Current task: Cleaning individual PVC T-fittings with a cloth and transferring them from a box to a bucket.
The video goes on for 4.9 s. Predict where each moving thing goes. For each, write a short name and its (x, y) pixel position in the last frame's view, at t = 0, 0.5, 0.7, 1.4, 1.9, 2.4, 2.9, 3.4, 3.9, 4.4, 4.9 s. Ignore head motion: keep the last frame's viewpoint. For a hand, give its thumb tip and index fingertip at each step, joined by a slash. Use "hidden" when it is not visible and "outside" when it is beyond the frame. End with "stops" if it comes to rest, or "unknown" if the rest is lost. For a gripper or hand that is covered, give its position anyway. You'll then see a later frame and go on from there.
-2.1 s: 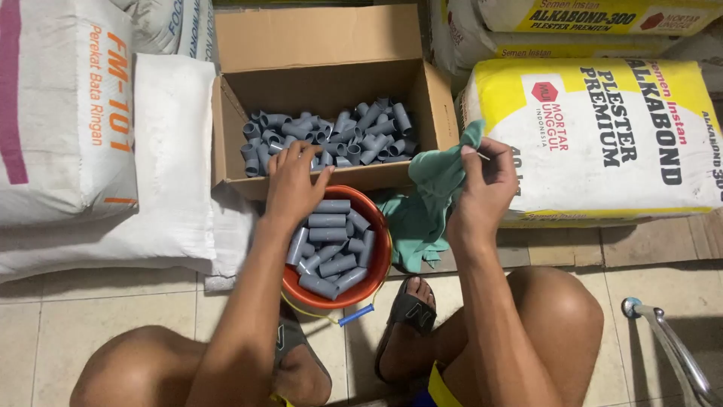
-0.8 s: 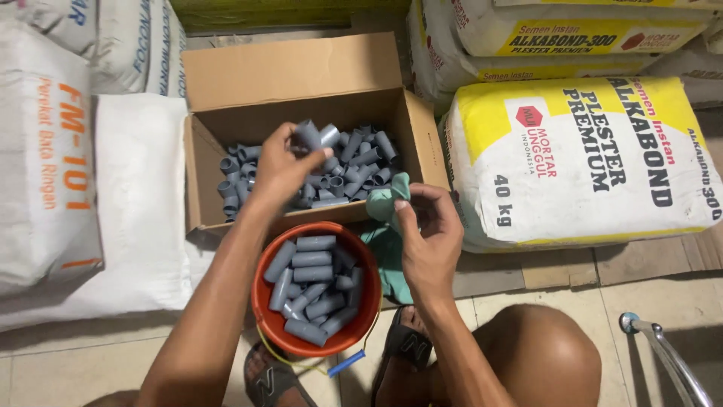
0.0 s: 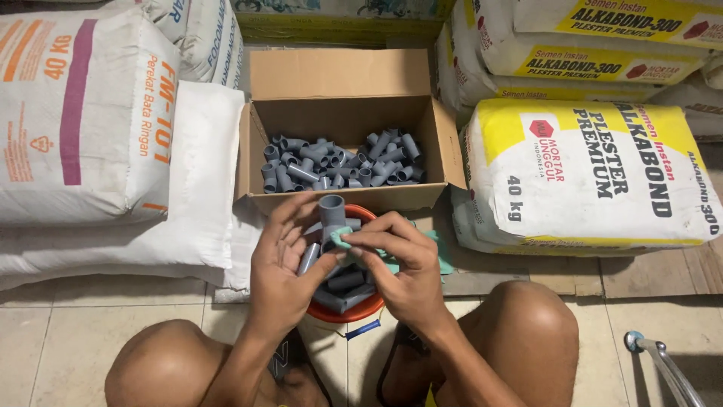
green cloth: (343, 237) (344, 237) (369, 233) (377, 227) (369, 223) (365, 225) (361, 204) (354, 220) (358, 227) (358, 233) (360, 232)
grey PVC T-fitting: (332, 218) (338, 227) (343, 245) (347, 236) (345, 226) (347, 230) (353, 227) (338, 212) (343, 210) (343, 214) (340, 215)
left hand: (347, 253)/(313, 193) (347, 259)/(339, 209) (357, 270)/(347, 227) (367, 250)/(347, 201) (364, 241)/(346, 197) (366, 244)/(352, 198) (368, 246)/(354, 199) (345, 232)/(329, 190) (352, 228)/(332, 191) (353, 230)/(330, 205) (348, 230)/(341, 190)
right hand: (351, 245)/(344, 237) (358, 247)/(344, 237) (361, 236)/(353, 221) (366, 224)/(357, 213) (358, 220)/(353, 202) (361, 222)/(350, 212) (367, 217)/(362, 210) (353, 233)/(354, 221) (360, 234)/(360, 231) (367, 226)/(363, 226) (353, 247)/(349, 243)

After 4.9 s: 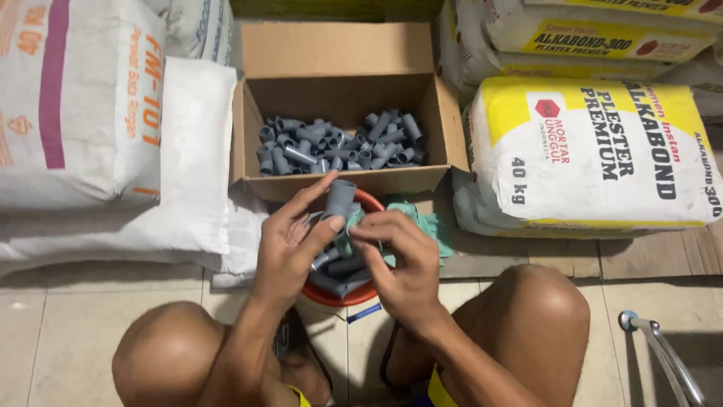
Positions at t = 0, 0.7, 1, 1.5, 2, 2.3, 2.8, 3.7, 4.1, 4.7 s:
green cloth: (361, 223) (370, 192) (356, 192) (375, 233) (367, 188) (361, 192) (364, 189) (366, 197) (362, 216) (363, 211)
grey PVC T-fitting: (339, 203) (357, 216) (365, 223) (355, 220) (347, 203) (337, 202) (344, 206) (348, 206) (346, 200) (336, 198)
left hand: (348, 222)/(339, 175) (370, 235)/(353, 192) (371, 249)/(367, 202) (367, 242)/(358, 192) (358, 220)/(333, 179) (354, 218)/(320, 200) (362, 224)/(339, 196) (353, 232)/(330, 218) (352, 217)/(348, 178) (352, 210)/(322, 178)
right hand: (353, 239)/(349, 234) (375, 206)/(369, 198) (373, 204)/(365, 195) (368, 215)/(359, 200) (369, 214)/(362, 195) (363, 214)/(360, 195) (366, 206)/(363, 189) (369, 212)/(364, 201) (362, 229)/(360, 217) (354, 223)/(351, 219)

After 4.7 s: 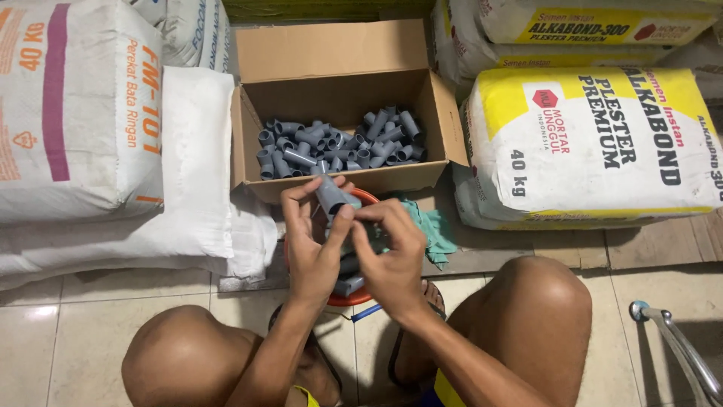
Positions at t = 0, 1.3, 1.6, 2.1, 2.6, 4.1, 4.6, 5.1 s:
green cloth: (361, 211) (367, 179) (363, 207) (377, 202) (369, 206) (412, 196) (410, 201) (377, 216)
grey PVC T-fitting: (334, 199) (354, 201) (339, 197) (349, 202) (351, 211) (348, 243) (333, 235) (328, 234)
left hand: (351, 210)/(320, 181) (334, 211)/(329, 216) (318, 198)/(333, 181) (316, 215)/(336, 189) (346, 228)/(333, 214) (380, 237)/(374, 202) (356, 225)/(356, 230) (347, 212)/(349, 223)
right hand: (353, 223)/(350, 219) (369, 204)/(368, 183) (355, 214)/(357, 200) (371, 213)/(372, 206) (371, 205)/(368, 198) (443, 185)/(449, 151) (451, 171)/(449, 149) (368, 228)/(378, 220)

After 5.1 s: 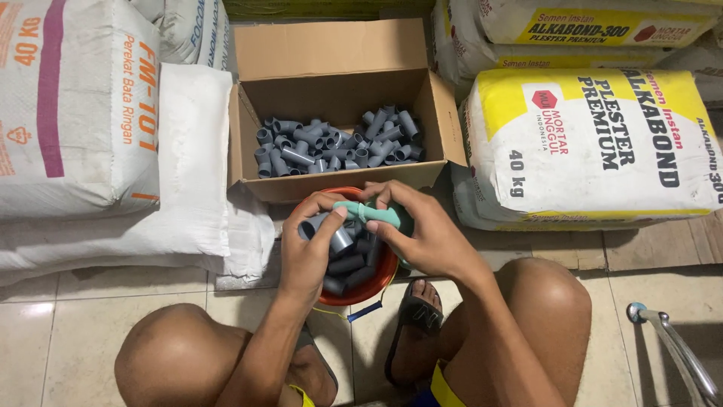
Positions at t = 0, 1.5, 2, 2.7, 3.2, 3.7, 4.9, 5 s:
green cloth: (375, 214) (372, 216) (375, 212) (377, 220) (374, 222) (404, 194) (377, 224) (381, 221)
grey PVC T-fitting: (325, 232) (330, 194) (334, 191) (338, 216) (342, 199) (300, 183) (341, 212) (342, 212)
left hand: (345, 209)/(347, 221) (337, 205)/(315, 166) (346, 205)/(325, 160) (335, 212)/(344, 192) (337, 216)/(339, 184) (297, 202)/(298, 176) (341, 227)/(351, 203) (339, 225)/(351, 203)
right hand: (367, 226)/(377, 218) (358, 222)/(355, 201) (364, 213)/(358, 200) (349, 228)/(349, 211) (358, 222)/(355, 204) (411, 179)/(404, 170) (369, 219)/(358, 208) (367, 221)/(361, 208)

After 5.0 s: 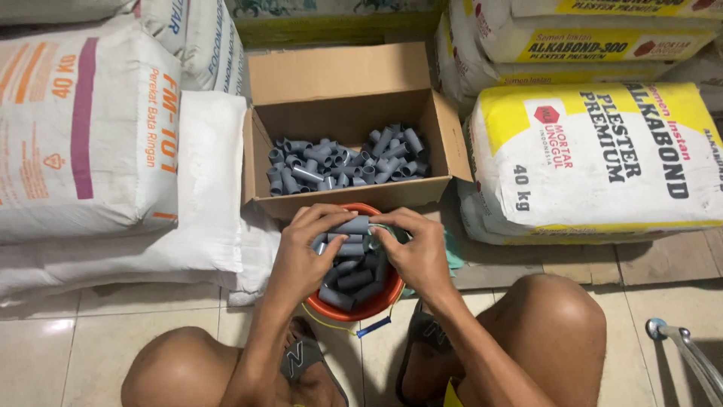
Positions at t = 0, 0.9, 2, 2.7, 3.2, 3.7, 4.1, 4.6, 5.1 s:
green cloth: (386, 234) (376, 234) (389, 230) (393, 211) (378, 234) (380, 234) (378, 240) (382, 234) (382, 227)
grey PVC T-fitting: (349, 225) (335, 216) (349, 212) (318, 215) (334, 221) (338, 223) (337, 222) (346, 222) (343, 227)
left hand: (347, 238)/(358, 217) (347, 226)/(327, 204) (353, 227)/(327, 185) (332, 220)/(314, 196) (344, 242)/(335, 193) (341, 238)/(340, 197) (339, 238)/(333, 202) (334, 235)/(346, 210) (329, 251)/(337, 223)
right hand: (373, 234)/(367, 222) (356, 238)/(361, 217) (372, 231)/(371, 216) (400, 212)/(397, 203) (363, 232)/(356, 218) (363, 230)/(359, 224) (355, 239)/(351, 226) (359, 239)/(360, 216) (372, 228)/(364, 213)

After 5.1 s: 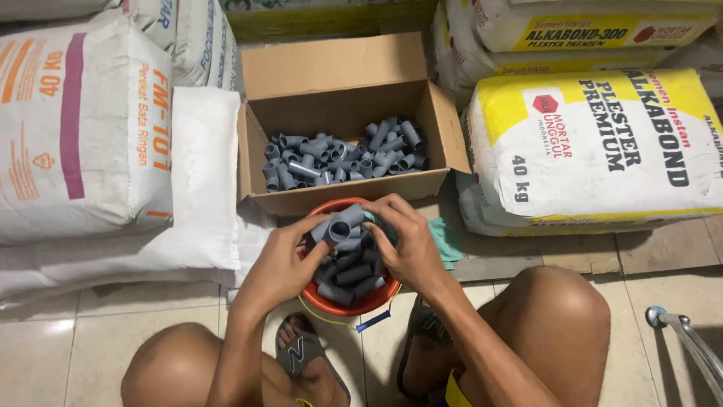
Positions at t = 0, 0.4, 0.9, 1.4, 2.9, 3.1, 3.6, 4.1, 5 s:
green cloth: (377, 223) (383, 220) (408, 199) (386, 219) (380, 227) (384, 219) (381, 222) (383, 223) (371, 220)
grey PVC T-fitting: (338, 224) (341, 211) (299, 180) (339, 207) (337, 211) (339, 213) (339, 212) (340, 214) (327, 206)
left hand: (325, 248)/(332, 220) (324, 234)/(333, 196) (303, 209)/(287, 189) (347, 233)/(338, 208) (346, 229)/(338, 210) (335, 225)/(335, 197) (327, 234)/(345, 189) (340, 234)/(338, 189) (337, 220)/(330, 190)
right hand: (367, 224)/(358, 209) (370, 216)/(365, 203) (420, 186)/(408, 180) (369, 220)/(369, 206) (361, 225)/(357, 206) (365, 223)/(367, 207) (370, 222)/(364, 210) (375, 227)/(364, 219) (359, 228)/(364, 204)

